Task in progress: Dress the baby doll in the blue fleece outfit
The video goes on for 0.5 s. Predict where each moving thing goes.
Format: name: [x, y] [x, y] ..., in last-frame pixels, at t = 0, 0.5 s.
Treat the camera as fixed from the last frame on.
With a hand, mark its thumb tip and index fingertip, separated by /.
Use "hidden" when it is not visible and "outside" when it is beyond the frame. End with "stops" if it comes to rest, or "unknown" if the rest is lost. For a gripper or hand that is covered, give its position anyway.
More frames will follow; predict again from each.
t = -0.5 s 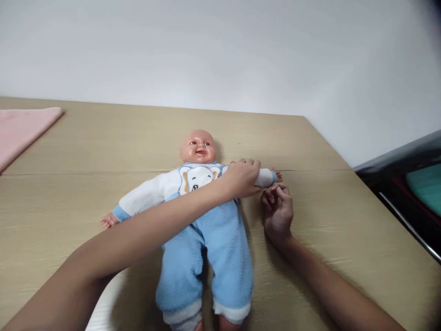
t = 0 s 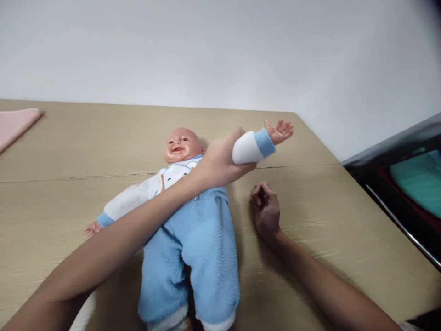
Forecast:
left hand: [255, 164]/[250, 147] [193, 91]/[196, 110]

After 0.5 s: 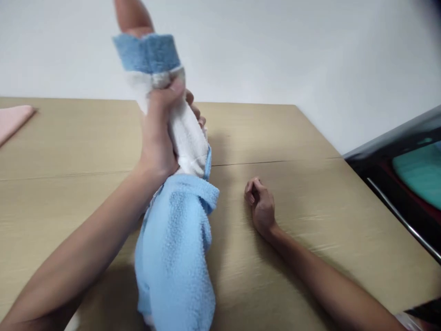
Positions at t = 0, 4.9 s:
baby doll in blue and white fleece outfit: [176, 202] [178, 231]
left hand: [180, 78]/[184, 99] [210, 213]/[221, 158]
right hand: [255, 177]/[250, 194] [263, 153]/[222, 159]

